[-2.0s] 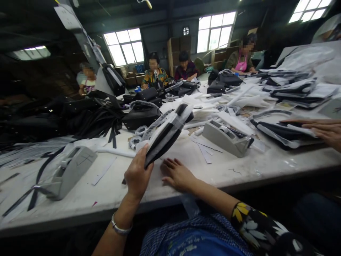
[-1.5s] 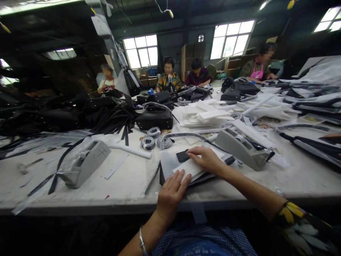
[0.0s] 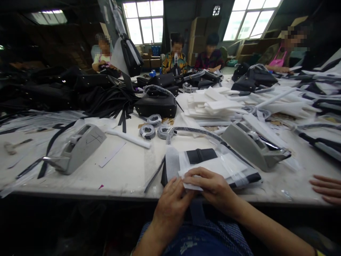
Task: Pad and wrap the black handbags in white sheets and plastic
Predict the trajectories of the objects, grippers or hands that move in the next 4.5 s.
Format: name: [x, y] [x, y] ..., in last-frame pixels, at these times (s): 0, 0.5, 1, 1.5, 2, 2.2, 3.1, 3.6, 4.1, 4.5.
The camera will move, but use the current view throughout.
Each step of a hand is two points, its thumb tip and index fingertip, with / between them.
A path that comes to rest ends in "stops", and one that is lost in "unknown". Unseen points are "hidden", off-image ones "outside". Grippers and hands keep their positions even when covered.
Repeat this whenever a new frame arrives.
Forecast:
translucent wrapping strip: [188, 179] [192, 192] [185, 177] [193, 195] [196, 204] [197, 207] [192, 202] [187, 178] [184, 167] hidden
left hand: [188, 194]/[197, 184] [185, 193]/[193, 185] [184, 193]/[193, 185] [183, 193]/[194, 185] [185, 193]/[196, 186] [186, 191]/[197, 184] [190, 198]/[196, 192] [183, 200]/[192, 193] [191, 197]/[195, 185] [192, 195]/[195, 182]
right hand: [196, 184]/[185, 182] [204, 211]/[196, 202] [177, 159]/[177, 161] [217, 219]/[205, 213] [205, 226]/[196, 222] [208, 243]/[197, 236] [208, 220]/[192, 212] [189, 173]/[188, 175] [184, 169]/[185, 161] [261, 136]/[259, 136]

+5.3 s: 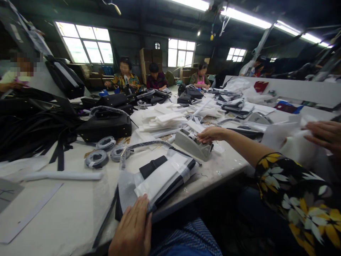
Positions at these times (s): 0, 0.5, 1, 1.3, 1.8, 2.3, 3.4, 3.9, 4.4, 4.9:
black handbag with white padding: [157, 181] [157, 180] [155, 180] [157, 180] [151, 183] [151, 186] [156, 182] [156, 185] [135, 183] [141, 181]
piece of clear tape: hidden [217, 150] [215, 158] [184, 188] [143, 196] [142, 195] hidden hidden hidden hidden
left hand: [146, 213]/[148, 199] [146, 212]/[149, 197] [146, 215]/[148, 198] [143, 217]/[147, 198] [142, 219]/[147, 198] [143, 221]/[147, 201] [143, 220]/[150, 202] [143, 226]/[150, 205] [104, 231]/[114, 220] [129, 143]/[123, 144]
right hand: [195, 136]/[199, 138] [217, 148]/[218, 151] [220, 161]/[216, 161] [190, 190]/[186, 193] [147, 203]/[150, 199] [145, 193]/[146, 190] [128, 175]/[136, 174] [131, 185]/[140, 180] [143, 182]/[133, 178] [155, 173]/[133, 166]

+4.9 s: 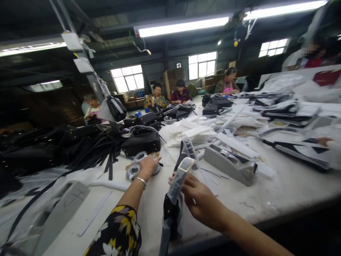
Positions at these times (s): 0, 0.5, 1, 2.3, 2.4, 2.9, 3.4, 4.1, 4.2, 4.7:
black handbag with white padding: [175, 203] [177, 202] [176, 209] [179, 212] [180, 213] [170, 201] [165, 203] [167, 216] stops
coiled strap in plastic: [154, 167] [155, 163] [156, 162] [163, 161] [164, 162] [160, 146] [157, 152] [167, 151] [165, 151] [169, 154]
white and brown cardboard strip: hidden hidden hidden hidden hidden [203, 168] [209, 176] [169, 154] [169, 154] [175, 163]
left hand: [160, 158]/[154, 159] [159, 164]/[154, 157] [171, 166]/[173, 159] [160, 148]/[164, 153] [163, 150]/[165, 152] [161, 145]/[159, 134] [155, 148]/[156, 138] [169, 155]/[166, 141] [171, 156]/[166, 140] [171, 157]/[172, 144]
right hand: [188, 196]/[167, 185] [197, 181]/[189, 170] [172, 167]/[166, 157] [164, 159]/[160, 144] [169, 159]/[164, 144] [207, 186]/[212, 182] [216, 184]/[216, 187] [173, 161]/[172, 162] [170, 160]/[168, 161] [172, 149]/[165, 156]

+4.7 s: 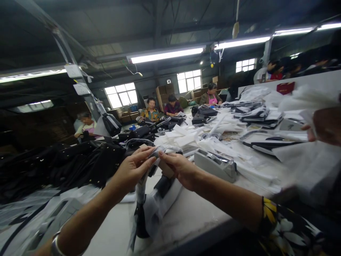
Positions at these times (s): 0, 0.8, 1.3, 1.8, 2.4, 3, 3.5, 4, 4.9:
black handbag with white padding: [157, 199] [156, 202] [161, 202] [165, 198] [169, 192] [168, 194] [168, 188] [167, 187] [164, 191]
coiled strap in plastic: [158, 156] [152, 162] [156, 163] [160, 160] [161, 158] [158, 161] [158, 160] [156, 162] [155, 165]
white and brown cardboard strip: [163, 164] [148, 155] [155, 156] [157, 156] [156, 158] [155, 160] stops
piece of clear tape: hidden hidden hidden hidden hidden hidden hidden [226, 153] [202, 175]
left hand: [158, 157]/[160, 149] [153, 159]/[154, 153] [156, 159]/[154, 157] [153, 160]/[156, 157] [152, 169]/[152, 154] [158, 163]/[155, 157] [159, 167]/[152, 160] stops
right hand: [159, 152]/[155, 159] [165, 160]/[159, 157] [157, 158]/[156, 160] [157, 158]/[159, 160] [157, 163]/[156, 158] [159, 161]/[155, 162] [223, 154]/[225, 157] [226, 151]/[226, 155] [207, 172]/[205, 172]

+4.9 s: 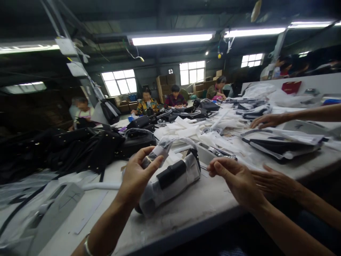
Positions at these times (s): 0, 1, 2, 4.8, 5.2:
black handbag with white padding: [168, 181] [165, 190] [166, 189] [151, 191] [151, 191]
coiled strap in plastic: [159, 154] [163, 162] [159, 157] hidden hidden
white and brown cardboard strip: [158, 152] [161, 158] [158, 154] hidden hidden
brown hang tag with string: hidden hidden hidden [129, 145] [136, 129]
piece of clear tape: [207, 168] [167, 159] [161, 152] hidden hidden
left hand: [162, 156]/[155, 149] [165, 163]/[160, 156] [162, 162]/[153, 151] [135, 129]/[133, 132] [134, 116]/[137, 119]
right hand: [214, 165]/[210, 164] [169, 162]/[167, 170] [165, 152]/[167, 162] unknown

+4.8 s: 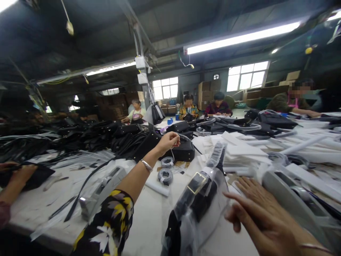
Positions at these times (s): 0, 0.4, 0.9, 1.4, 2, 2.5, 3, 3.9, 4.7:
brown hang tag with string: [174, 151] [196, 141] [220, 181] [230, 186] [223, 198] [207, 206] [195, 212] outside [188, 207]
left hand: [182, 136]/[180, 139] [201, 127]/[199, 130] [217, 146]/[214, 144] [242, 180]/[226, 182] [237, 188]/[218, 198] unknown

